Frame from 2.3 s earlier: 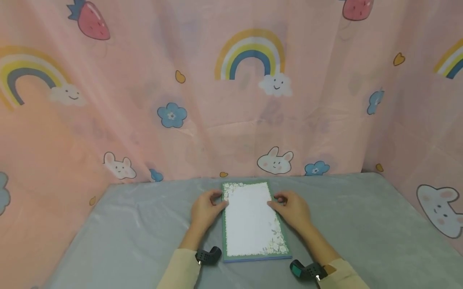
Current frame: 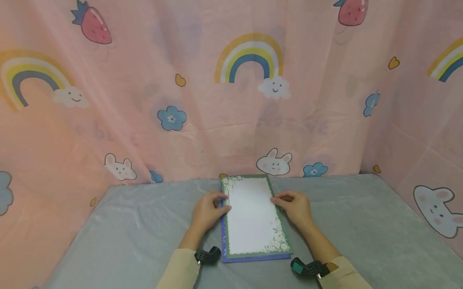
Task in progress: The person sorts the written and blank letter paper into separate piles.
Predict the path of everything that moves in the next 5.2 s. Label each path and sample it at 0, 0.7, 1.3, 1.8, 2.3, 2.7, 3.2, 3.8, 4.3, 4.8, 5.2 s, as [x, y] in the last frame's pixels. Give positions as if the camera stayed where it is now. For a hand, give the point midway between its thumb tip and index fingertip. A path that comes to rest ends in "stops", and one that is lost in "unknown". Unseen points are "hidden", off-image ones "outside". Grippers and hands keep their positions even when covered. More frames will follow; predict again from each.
green floral-bordered letter paper: [252, 214] [251, 207] [251, 202] [250, 202] [249, 199] [257, 192] [280, 191] [312, 202] [321, 214] stops
left hand: [236, 202] [233, 196] [237, 197] [234, 197] [233, 193] [240, 187] [263, 191] [294, 199] [304, 206] [302, 209] [302, 211]
right hand: [279, 197] [279, 196] [278, 198] [279, 197] [279, 193] [290, 183] [312, 177] [337, 185] [344, 199] [343, 203] [342, 203]

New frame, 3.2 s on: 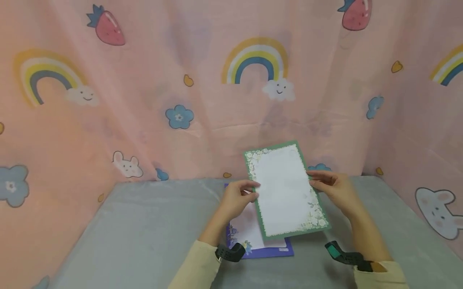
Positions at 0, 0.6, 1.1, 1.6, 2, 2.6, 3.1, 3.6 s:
green floral-bordered letter paper: [284, 189] [314, 201] [323, 214] stops
left hand: [266, 190] [296, 198] [306, 206] [304, 209] [305, 210] [303, 209] [294, 203] [270, 202]
right hand: [315, 177] [339, 185] [346, 200] [345, 203] [344, 204] [345, 205] [342, 194] [325, 181]

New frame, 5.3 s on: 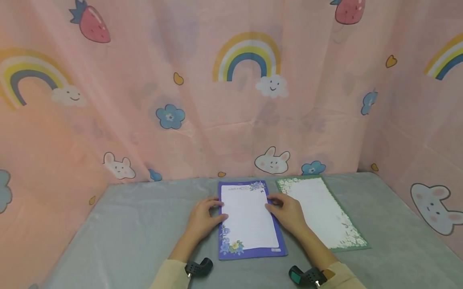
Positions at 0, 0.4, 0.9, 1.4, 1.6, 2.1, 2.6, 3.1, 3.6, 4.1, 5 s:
purple floral-bordered letter paper: [248, 218] [247, 217] [247, 215] [245, 209] [244, 208] [245, 207] [246, 207] [245, 206] [243, 204] [228, 199] [188, 196]
left hand: [232, 209] [232, 211] [232, 210] [229, 205] [229, 204] [228, 203] [229, 203] [227, 202] [224, 197] [209, 190] [173, 186]
right hand: [273, 201] [274, 202] [275, 199] [274, 198] [273, 200] [274, 198] [275, 198] [275, 196] [273, 192] [262, 189] [219, 188]

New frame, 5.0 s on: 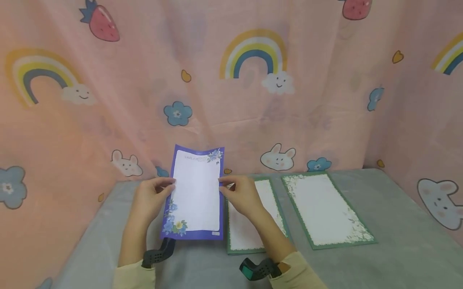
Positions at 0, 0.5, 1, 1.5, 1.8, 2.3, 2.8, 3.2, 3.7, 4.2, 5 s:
purple floral-bordered letter paper: [196, 193] [195, 196] [197, 208] [195, 213] stops
left hand: [181, 183] [180, 185] [183, 197] [182, 203] [181, 206] [181, 210] [182, 211] [181, 211] [191, 200] [231, 203] [239, 209]
right hand: [227, 184] [226, 188] [227, 198] [225, 205] [225, 206] [224, 207] [224, 209] [224, 207] [233, 197] [269, 194] [280, 200]

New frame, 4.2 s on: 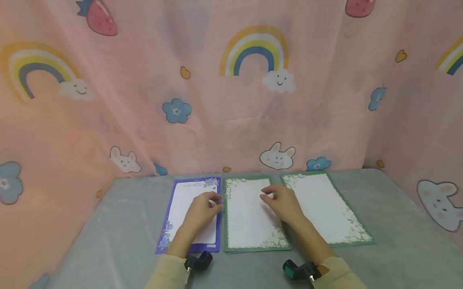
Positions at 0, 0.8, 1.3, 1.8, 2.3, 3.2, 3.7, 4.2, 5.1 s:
green floral-bordered letter paper: [253, 212] [254, 212] [254, 210] [255, 210] [257, 209] [257, 210] [255, 204] [257, 202] [265, 199]
left hand: [229, 202] [238, 207] [238, 207] [238, 207] [239, 208] [238, 207] [238, 202] [240, 198] [245, 193]
right hand: [268, 193] [279, 200] [280, 199] [281, 199] [283, 198] [281, 199] [282, 194] [286, 189] [295, 188]

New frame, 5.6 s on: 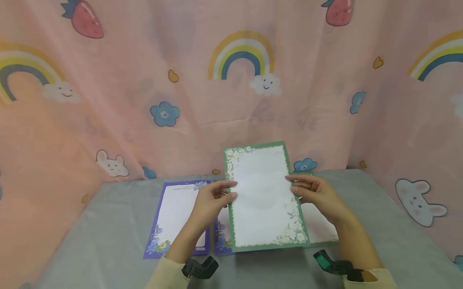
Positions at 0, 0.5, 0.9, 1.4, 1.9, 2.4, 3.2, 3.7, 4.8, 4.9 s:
green floral-bordered letter paper: [263, 195] [292, 196] [305, 191] [309, 202] [307, 208] stops
left hand: [244, 189] [269, 181] [285, 183] [295, 201] [294, 209] [295, 210] [296, 209] [298, 210] [228, 210] [227, 210]
right hand: [296, 183] [321, 172] [334, 171] [334, 183] [333, 191] [328, 196] [327, 197] [313, 186] [269, 202] [268, 203]

